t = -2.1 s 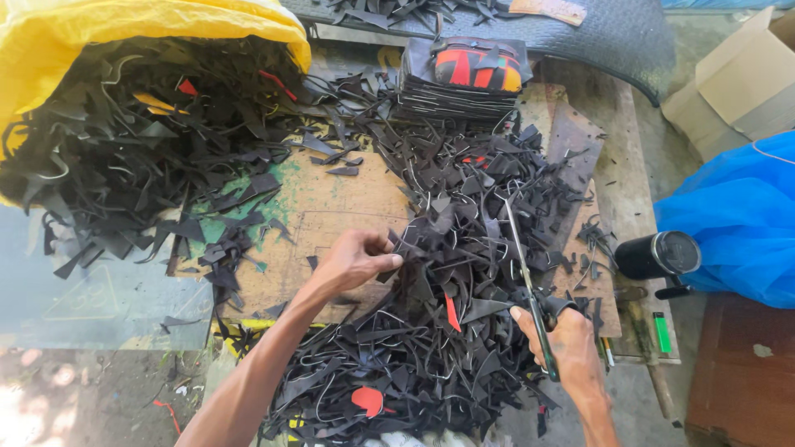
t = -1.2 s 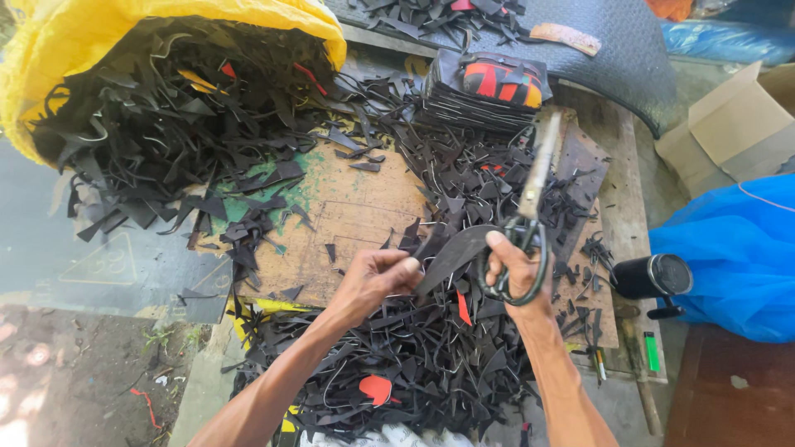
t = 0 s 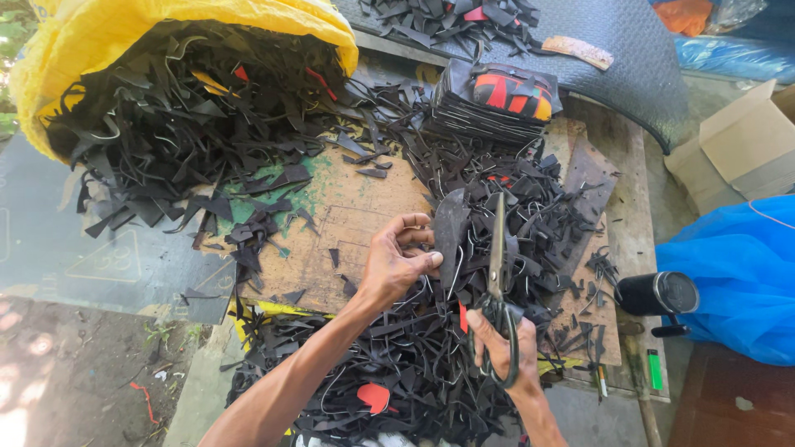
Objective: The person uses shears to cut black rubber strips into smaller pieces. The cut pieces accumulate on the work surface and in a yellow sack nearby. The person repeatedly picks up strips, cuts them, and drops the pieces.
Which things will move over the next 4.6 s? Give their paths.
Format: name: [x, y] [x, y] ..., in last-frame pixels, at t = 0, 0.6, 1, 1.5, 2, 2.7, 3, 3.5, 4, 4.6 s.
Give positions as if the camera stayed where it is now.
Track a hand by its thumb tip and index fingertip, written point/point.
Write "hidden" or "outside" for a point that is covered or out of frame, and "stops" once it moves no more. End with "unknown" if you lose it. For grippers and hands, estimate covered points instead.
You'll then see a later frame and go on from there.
large metal shears with dark handles: [496, 296] [519, 314] [519, 312] [509, 304] [505, 303] [522, 270] [517, 274] [540, 257] [532, 258] [555, 244]
wide curved black rubber strip: [450, 233] [462, 96] hidden hidden hidden hidden hidden hidden hidden hidden
long narrow black rubber strip: hidden hidden [426, 243] [451, 241] [440, 231] [453, 251] [429, 230] [458, 250] [468, 246] [437, 271]
left hand: [438, 257]/[427, 220] [427, 145]/[410, 105] [425, 230]/[426, 224] [440, 199]/[438, 205] [438, 220]/[440, 209] [456, 256]/[455, 255] [430, 233]/[450, 240] [443, 243]/[447, 245] [455, 248]/[449, 240] [440, 288]/[439, 255]
right hand: [471, 316]/[472, 325] [498, 334]/[502, 347] [499, 329]/[504, 344] [488, 324]/[491, 339] [483, 321]/[486, 334] [487, 286]/[485, 290] [488, 292]/[484, 296] [499, 273]/[503, 277] [493, 274]/[488, 278] [512, 265]/[520, 270]

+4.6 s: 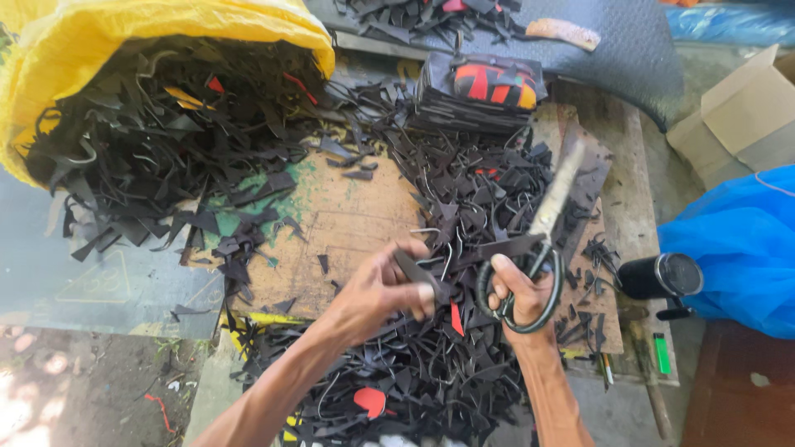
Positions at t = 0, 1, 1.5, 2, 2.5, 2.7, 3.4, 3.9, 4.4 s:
large metal shears with dark handles: [539, 236] [481, 252] [472, 265] [443, 297] [441, 295] [441, 296] [442, 297] [483, 297] [496, 295]
long narrow black rubber strip: [419, 272] [388, 239] [392, 218] [407, 202] [420, 209] [419, 210] [422, 214] [413, 214] hidden
left hand: [422, 289]/[421, 255] [367, 226]/[387, 227] [389, 230]/[373, 191] [407, 216]/[406, 178] [422, 224]/[422, 186] [421, 225]/[421, 185] [424, 230]/[421, 187] [407, 220]/[416, 193] [391, 180]/[380, 162]
right hand: [497, 261]/[505, 266] [464, 293]/[476, 308] [444, 290]/[452, 297] [419, 333]/[427, 324] [412, 323]/[425, 328] [418, 321]/[424, 327] [430, 322]/[432, 340] [464, 317]/[463, 339] [478, 315]/[480, 338]

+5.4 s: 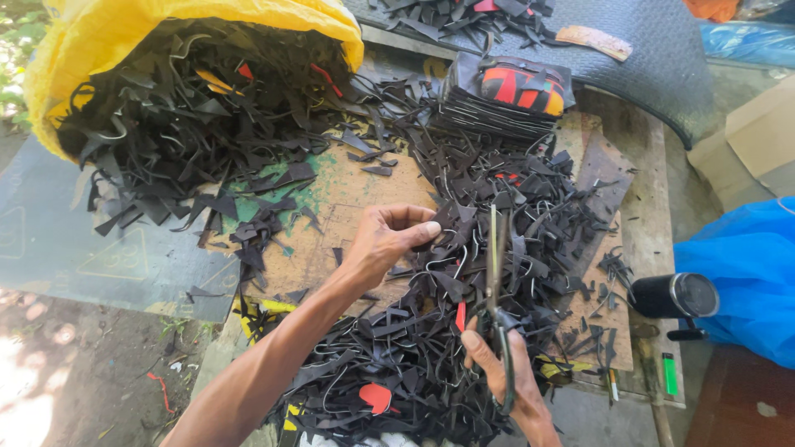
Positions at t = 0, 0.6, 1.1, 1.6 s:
large metal shears with dark handles: [492, 307] [488, 319] [530, 312] [529, 310]
short black rubber piece: [445, 223] [468, 248] [433, 54] hidden
left hand: [433, 234]/[436, 224] [460, 251]/[464, 241] [404, 162]/[402, 143] [461, 239]/[468, 206]
right hand: [469, 333]/[470, 341] [473, 332]/[474, 353] [509, 326]/[509, 349] [509, 326]/[509, 346]

